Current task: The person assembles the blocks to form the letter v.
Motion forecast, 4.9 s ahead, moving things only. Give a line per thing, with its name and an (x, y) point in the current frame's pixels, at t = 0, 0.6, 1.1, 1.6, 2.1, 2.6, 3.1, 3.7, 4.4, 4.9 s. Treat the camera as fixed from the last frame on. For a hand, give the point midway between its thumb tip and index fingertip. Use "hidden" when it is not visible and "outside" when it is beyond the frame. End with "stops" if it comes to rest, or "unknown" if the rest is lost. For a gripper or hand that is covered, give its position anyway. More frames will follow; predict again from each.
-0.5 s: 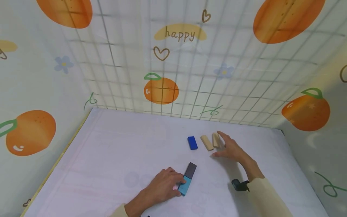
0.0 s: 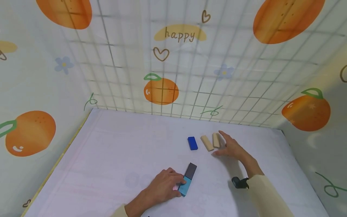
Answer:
plain wooden block: (216, 140) (216, 140) (216, 140) (216, 141) (217, 142) (217, 145) (217, 148) (216, 151) (211, 153) (206, 154)
right hand: (225, 141) (224, 141) (224, 140) (224, 141) (225, 142) (226, 144) (225, 146) (224, 149) (220, 152) (215, 152)

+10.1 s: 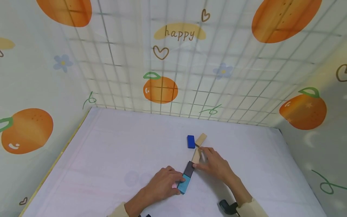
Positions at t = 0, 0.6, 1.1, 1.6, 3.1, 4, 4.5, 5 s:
right hand: (206, 154) (205, 160) (202, 163) (198, 166) (195, 169) unknown

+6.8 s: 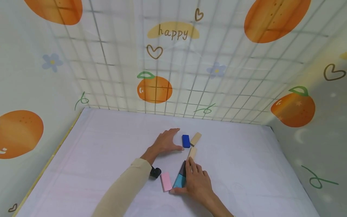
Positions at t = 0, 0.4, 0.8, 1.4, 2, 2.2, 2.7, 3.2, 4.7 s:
dark blue block: (186, 141) (186, 141) (186, 141) (186, 141) (186, 141) (186, 141) (185, 140) (185, 140) (179, 142)

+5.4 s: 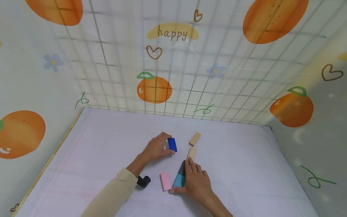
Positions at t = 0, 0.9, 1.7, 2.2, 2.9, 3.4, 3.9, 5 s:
dark blue block: (172, 145) (165, 147) (163, 153) (164, 159) (163, 161) (164, 162) stops
left hand: (184, 143) (177, 146) (176, 152) (176, 157) (176, 159) stops

